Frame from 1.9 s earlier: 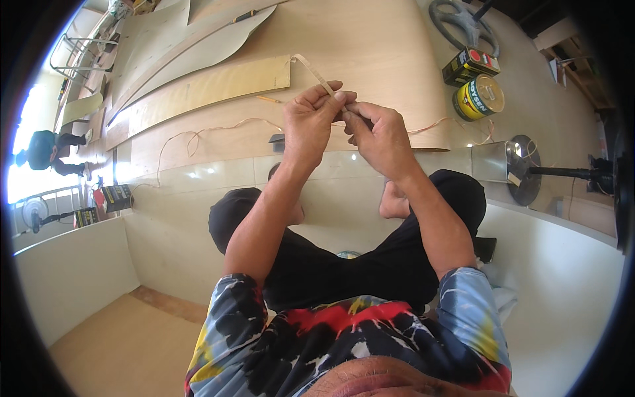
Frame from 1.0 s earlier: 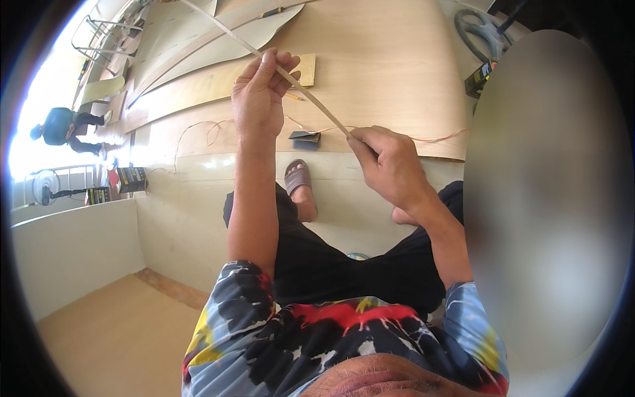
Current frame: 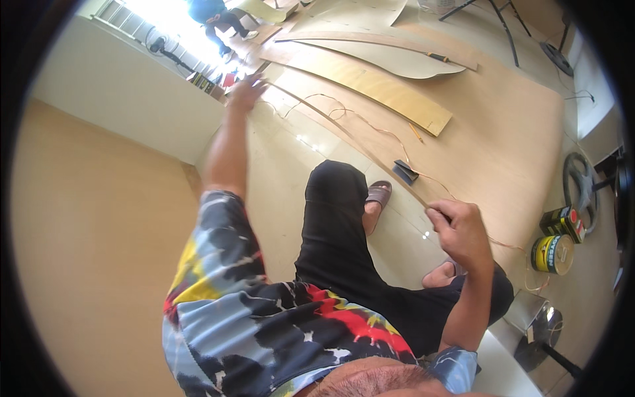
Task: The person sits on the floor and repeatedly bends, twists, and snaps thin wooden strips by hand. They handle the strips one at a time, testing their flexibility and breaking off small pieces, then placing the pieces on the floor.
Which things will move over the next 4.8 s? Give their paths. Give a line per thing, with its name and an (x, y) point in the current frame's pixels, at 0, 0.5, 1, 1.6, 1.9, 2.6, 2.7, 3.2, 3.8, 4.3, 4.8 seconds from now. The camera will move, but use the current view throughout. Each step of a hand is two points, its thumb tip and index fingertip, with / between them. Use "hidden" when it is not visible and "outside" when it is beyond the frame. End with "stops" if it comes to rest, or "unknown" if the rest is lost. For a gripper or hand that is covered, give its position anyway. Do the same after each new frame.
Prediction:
thin wooden veneer strips: (332, 121) (462, 167) (466, 103) (463, 133) (464, 128) (468, 125) (469, 124) (461, 136) (471, 128) (474, 137) (456, 132)
left hand: (253, 75)/(256, 75) (213, 86)/(214, 87) (440, 138)/(439, 146) (467, 167)/(467, 163) (467, 168)/(465, 156) (465, 172)/(467, 166) (465, 174)/(467, 166) (467, 157)/(467, 154) (469, 176)/(471, 168) (463, 174)/(466, 166) (457, 168)/(459, 159)
right hand: (436, 210)/(435, 211) (468, 192)/(471, 195) (469, 169)/(465, 171) (466, 175)/(460, 178) (464, 173)/(459, 179) (461, 182)/(456, 182) (461, 183)/(456, 183) (464, 190)/(461, 194) (464, 183)/(458, 184) (459, 182)/(454, 182) (452, 176)/(449, 181)

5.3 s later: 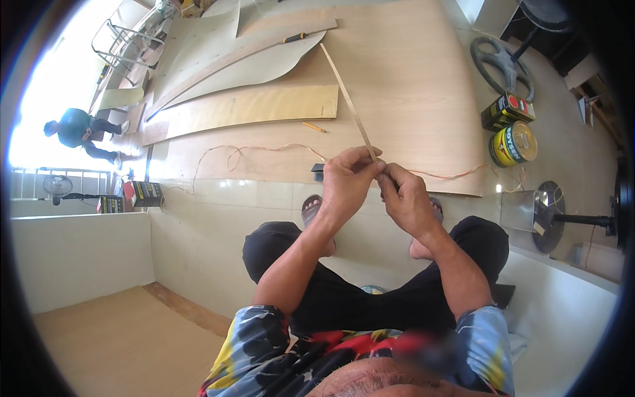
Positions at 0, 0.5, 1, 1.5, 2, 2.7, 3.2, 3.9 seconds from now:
thin wooden veneer strips: (351, 107) (350, 117) (371, 113) (368, 123) (382, 141) (348, 135) (302, 124) (281, 130)
left hand: (381, 163)/(378, 154) (376, 163)/(372, 152) (377, 168)/(377, 160) (380, 170)/(380, 160) (389, 184)/(387, 174) (354, 139)/(362, 144) (303, 123)/(312, 119) (276, 126)/(284, 121)
right hand: (381, 176)/(381, 178) (378, 178)/(378, 180) (377, 177)/(378, 184) (389, 161)/(390, 162) (385, 163)/(381, 162) (373, 182)/(375, 183) (368, 193)/(367, 191) (374, 202)/(373, 199)

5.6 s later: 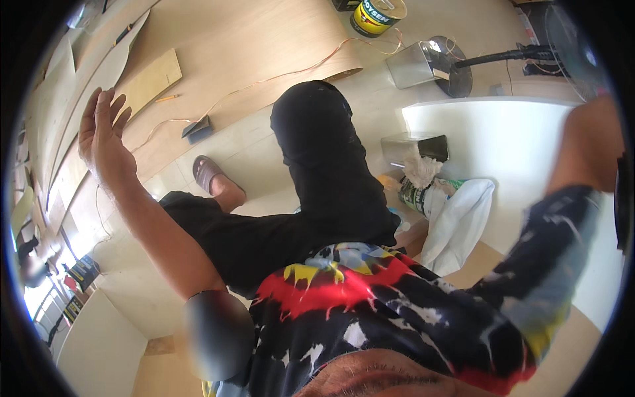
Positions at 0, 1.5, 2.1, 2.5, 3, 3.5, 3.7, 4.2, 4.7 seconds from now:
thin wooden veneer strips: hidden (119, 84) (89, 125) (105, 98) (119, 85) (110, 93) (108, 96) (95, 129) (84, 138)
left hand: (103, 98)/(103, 92) (103, 93)/(123, 78) (81, 134)/(91, 115) (110, 107)/(121, 89) (122, 93)/(128, 78) (112, 101)/(123, 83) (112, 100)/(127, 84) (86, 136)/(97, 111) (69, 155)/(77, 132)
right hand: outside (173, 88)/(177, 86) (196, 96)/(198, 94) (185, 94)/(189, 92) (182, 98)/(185, 110) (182, 105)/(186, 122) (190, 108)/(195, 117) (200, 114)/(207, 115) (210, 114)/(214, 113)

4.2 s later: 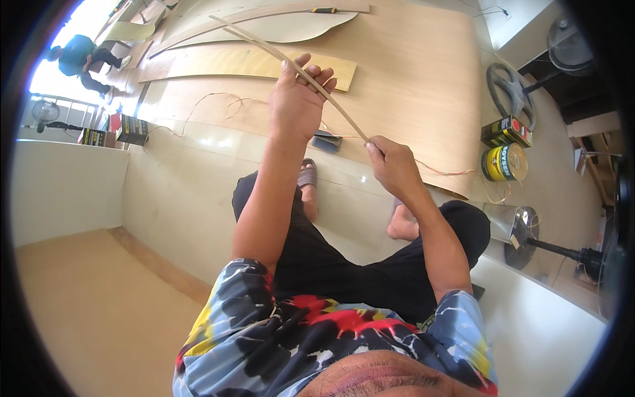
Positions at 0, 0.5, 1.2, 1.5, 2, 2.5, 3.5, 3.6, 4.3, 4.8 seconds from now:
thin wooden veneer strips: (296, 67) (280, 61) (474, 87) (539, 174) hidden hidden (592, 206) (552, 358) hidden (446, 170)
left hand: (286, 63)/(309, 59) (263, 57)/(283, 52) (267, 56)/(283, 50) (312, 55)/(326, 53) (375, 67)/(379, 67) (384, 86)/(382, 83) (400, 146)/(399, 133) (399, 149)/(400, 135) (398, 161)/(403, 144) (404, 163)/(404, 143)
right hand: (371, 146)/(372, 149) (371, 149)/(372, 151) (474, 113)/(469, 111) unknown

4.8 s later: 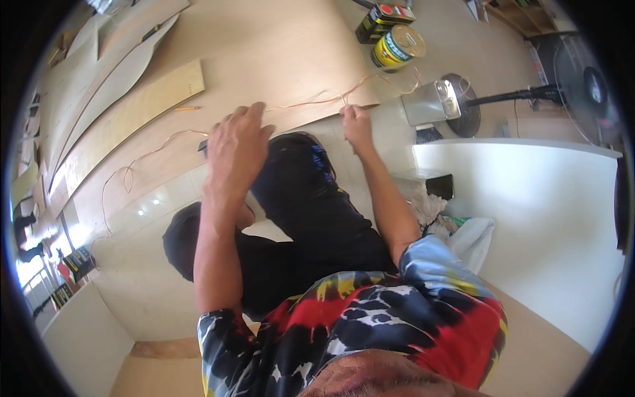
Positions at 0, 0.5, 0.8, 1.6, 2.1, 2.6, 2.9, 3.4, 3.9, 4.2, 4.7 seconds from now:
thin wooden veneer strips: (332, 93) (159, 86) (146, 91) (124, 108) (120, 121) (159, 97) (192, 71) (212, 97) (215, 58) (221, 56) (190, 80)
left hand: (268, 125)/(257, 106) (183, 78)/(221, 78) (154, 92)/(176, 81) (101, 115)/(112, 94) (90, 139)/(100, 115) (119, 120)/(122, 122) (120, 120)/(101, 149) (201, 106)/(197, 99) (201, 103)/(208, 99) (188, 99)/(198, 96) (196, 93)/(156, 90)
right hand: (344, 108)/(339, 114) (202, 75)/(208, 80) (184, 102)/(185, 101) (246, 90)/(249, 92) (247, 106)/(253, 115) (233, 79)/(232, 90) (237, 72)/(239, 78) (226, 98)/(237, 102) (240, 41)/(240, 47) (254, 30)/(249, 43) (233, 54)/(226, 67)

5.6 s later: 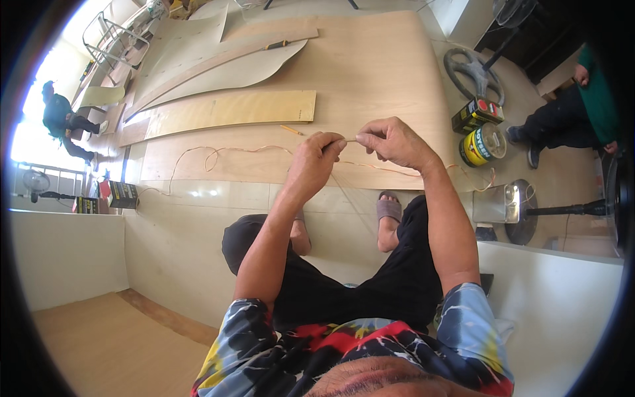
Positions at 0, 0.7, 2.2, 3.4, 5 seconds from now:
thin wooden veneer strips: (335, 147) (332, 120) (337, 136) (315, 133) (302, 135)
left hand: (344, 142)/(340, 141) (327, 126)/(329, 126) (343, 137)/(346, 137) (331, 129)/(327, 121) (278, 116)/(289, 115)
right hand: (358, 137)/(361, 144) (389, 94)/(384, 80) (350, 119)/(356, 117) (364, 84)/(364, 70) (413, 148)/(411, 145)

